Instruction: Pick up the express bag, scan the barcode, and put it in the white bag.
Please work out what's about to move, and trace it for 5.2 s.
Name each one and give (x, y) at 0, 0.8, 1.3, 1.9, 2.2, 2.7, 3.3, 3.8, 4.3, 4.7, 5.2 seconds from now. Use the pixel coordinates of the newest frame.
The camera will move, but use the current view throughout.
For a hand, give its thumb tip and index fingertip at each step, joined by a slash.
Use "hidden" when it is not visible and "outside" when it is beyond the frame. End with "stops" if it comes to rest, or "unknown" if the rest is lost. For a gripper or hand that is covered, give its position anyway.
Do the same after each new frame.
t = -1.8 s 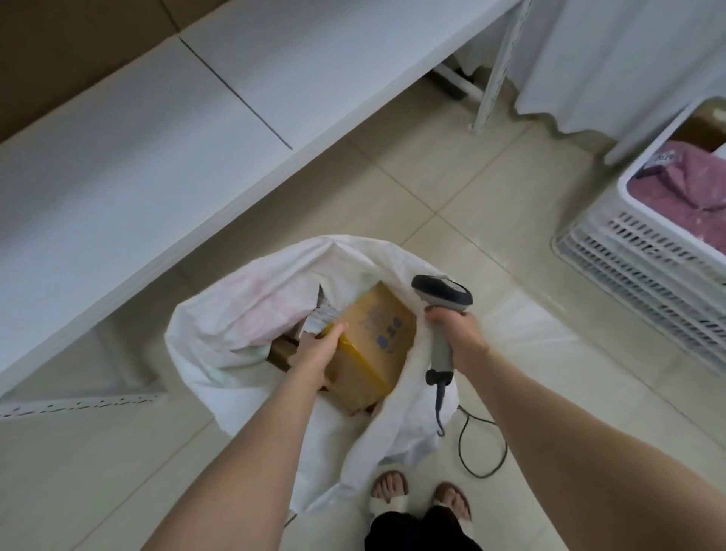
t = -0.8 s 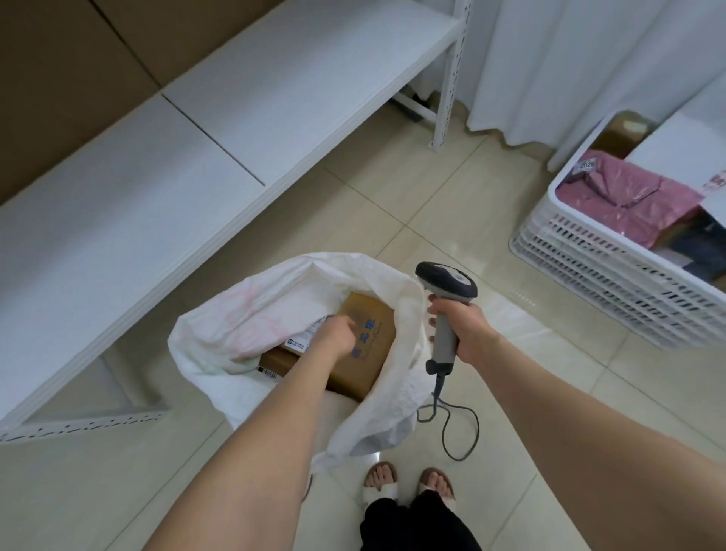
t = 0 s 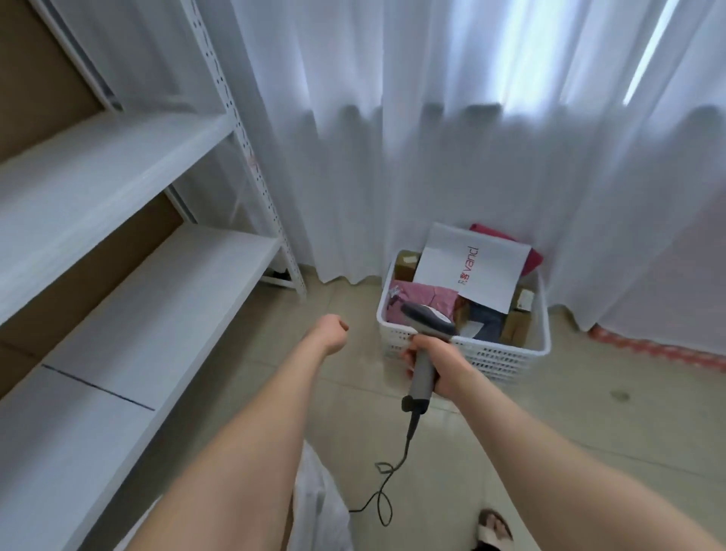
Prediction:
grey and black corded barcode scanner: (425, 347) (540, 229) (520, 244) (527, 241) (542, 228) (565, 208) (610, 157) (565, 152) (550, 133) (563, 131) (579, 128)
white padded envelope with red logo: (471, 267) (471, 267) (463, 279) (461, 283) (470, 254) (449, 218) (455, 181) (404, 193) (401, 166) (421, 126) (418, 139)
left hand: (338, 332)/(347, 330) (479, 224)/(478, 220) (476, 236)/(473, 221) (470, 228)/(473, 230) (485, 200)/(483, 209) (470, 160)/(480, 137) (446, 96)/(465, 83) (438, 129)/(438, 120) (440, 87)/(441, 77) (409, 116)/(343, 140) (392, 94)/(320, 119)
right hand: (408, 350)/(408, 347) (528, 227)/(528, 224) (511, 241)/(511, 240) (518, 238)/(518, 238) (531, 221)/(534, 224) (549, 199)/(548, 205) (583, 160)/(587, 158) (537, 153)/(547, 149) (517, 145)/(530, 140) (530, 123)/(544, 121) (547, 125)/(555, 120)

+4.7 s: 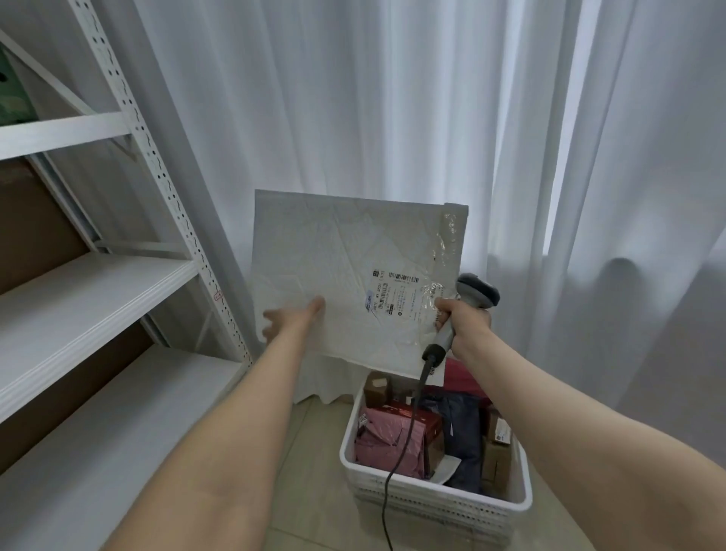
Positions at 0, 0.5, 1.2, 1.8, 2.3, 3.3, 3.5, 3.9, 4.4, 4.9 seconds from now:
grey and black corded barcode scanner: (462, 315) (473, 316) (463, 316) (470, 311) (470, 328) (437, 338) (435, 337) (433, 336) (429, 331) (421, 329)
white padded envelope with red logo: (355, 284) (353, 296) (357, 300) (370, 281) (377, 268) (357, 275) (354, 275) (349, 270) (342, 270) (335, 271)
left hand: (322, 298)/(265, 315) (305, 282)/(243, 298) (310, 318)/(273, 362) (366, 328)/(362, 331) (376, 324)/(373, 324) (331, 314)/(323, 305) (328, 313)/(320, 303) (325, 308)/(317, 299) (318, 304)/(311, 297) (311, 306)/(304, 298)
right hand: (432, 306)/(444, 304) (445, 310)/(451, 307) (437, 306)/(440, 305) (446, 303)/(456, 303) (447, 310)/(449, 310) (419, 343)/(419, 342) (418, 344)/(417, 342) (415, 340)/(412, 340) (411, 335)/(409, 333) (404, 333)/(403, 334)

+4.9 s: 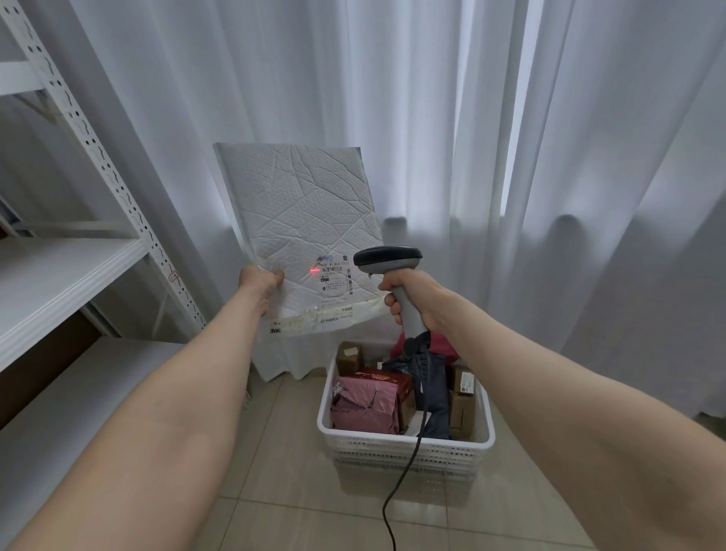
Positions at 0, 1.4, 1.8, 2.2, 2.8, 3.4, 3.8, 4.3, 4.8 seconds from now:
grey and black corded barcode scanner: (397, 284) (391, 284) (382, 321) (357, 428) outside outside outside outside outside
white padded envelope with red logo: (304, 236) (299, 242) (284, 287) (244, 422) outside outside outside outside outside
left hand: (282, 274)/(273, 267) (274, 283)/(267, 273) (231, 334)/(229, 326) (131, 489)/(119, 488) outside outside outside outside outside
right hand: (381, 289)/(380, 290) (373, 287)/(372, 287) (362, 327)/(367, 323) (331, 446)/(338, 431) outside outside outside outside outside

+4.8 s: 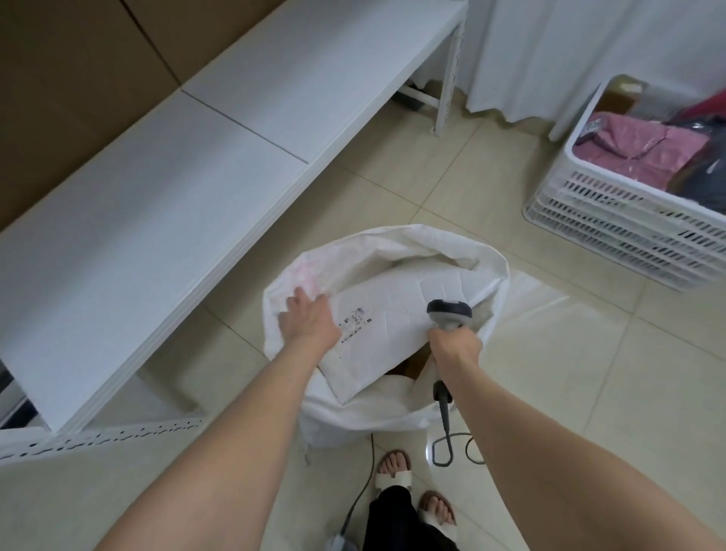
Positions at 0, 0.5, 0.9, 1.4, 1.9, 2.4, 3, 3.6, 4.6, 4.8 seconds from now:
grey and black corded barcode scanner: (449, 333) (493, 317) (526, 319) (525, 338) (690, 248) outside outside outside outside outside
white padded envelope with red logo: (391, 322) (385, 324) (398, 325) (412, 328) (412, 328) (412, 328) hidden hidden hidden hidden
bright pink-red plastic mailer: (706, 109) (706, 109) (706, 109) (706, 109) (706, 109) (706, 109) (706, 109) (706, 109) outside outside
left hand: (332, 328)/(324, 305) (435, 354)/(442, 336) (419, 372)/(408, 370) (399, 358)/(397, 353) (474, 218)/(464, 213) outside outside outside outside outside
right hand: (439, 335)/(444, 344) (475, 321)/(477, 311) (509, 321)/(512, 308) (511, 343)/(513, 337) (648, 265)/(664, 256) outside outside outside outside outside

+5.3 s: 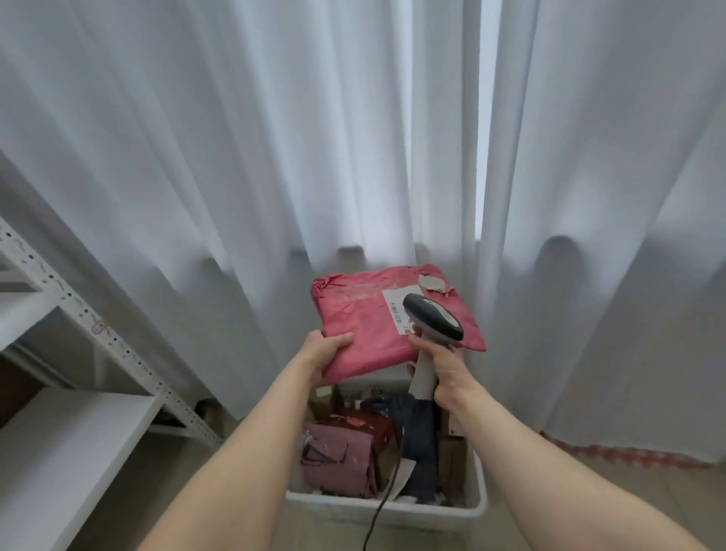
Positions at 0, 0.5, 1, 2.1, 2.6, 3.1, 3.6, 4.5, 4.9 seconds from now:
grey and black corded barcode scanner: (429, 341) (437, 344) (342, 365) (299, 374) (289, 376) (276, 376) (272, 381) (252, 392) (239, 458)
bright pink-red plastic mailer: (391, 320) (363, 318) (276, 386) (272, 330) (273, 328) (271, 328) (271, 329) (266, 336) (230, 377)
left hand: (355, 339)/(344, 338) (330, 386)/(321, 371) (219, 380)/(210, 377) (201, 352)/(199, 348) (204, 350)/(203, 348) (196, 351)/(194, 348) (194, 354)/(195, 350) (185, 364)/(185, 360) (123, 414)/(129, 417)
right hand: (404, 340)/(412, 333) (404, 342)/(410, 328) (315, 383)/(315, 363) (277, 390)/(280, 384) (265, 386)/(270, 383) (253, 386)/(255, 386) (249, 391)/(250, 389) (231, 402)/(232, 399) (208, 466)/(217, 460)

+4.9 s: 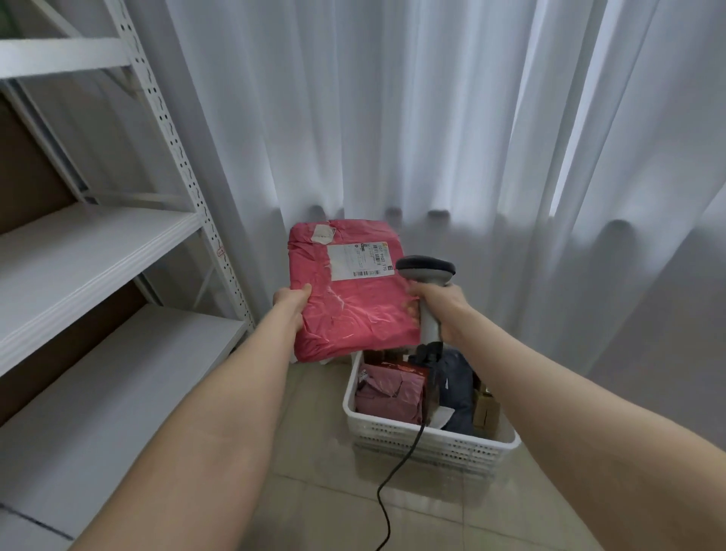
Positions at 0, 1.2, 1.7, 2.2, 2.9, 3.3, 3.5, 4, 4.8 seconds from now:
grey and black corded barcode scanner: (428, 295) outside outside outside outside (453, 440) (470, 406) (455, 343) (419, 372)
bright pink-red plastic mailer: (353, 289) outside outside outside outside outside hidden hidden hidden
left hand: (313, 283)/(305, 291) outside outside outside outside/(249, 541) (355, 427)/(356, 414) (387, 396)/(388, 386) (403, 347)/(399, 343) (401, 371)/(388, 373)
right hand: (406, 298)/(411, 296) outside outside outside outside (428, 433)/(429, 434) (449, 399)/(448, 398) (441, 341)/(441, 342) (409, 370)/(409, 373)

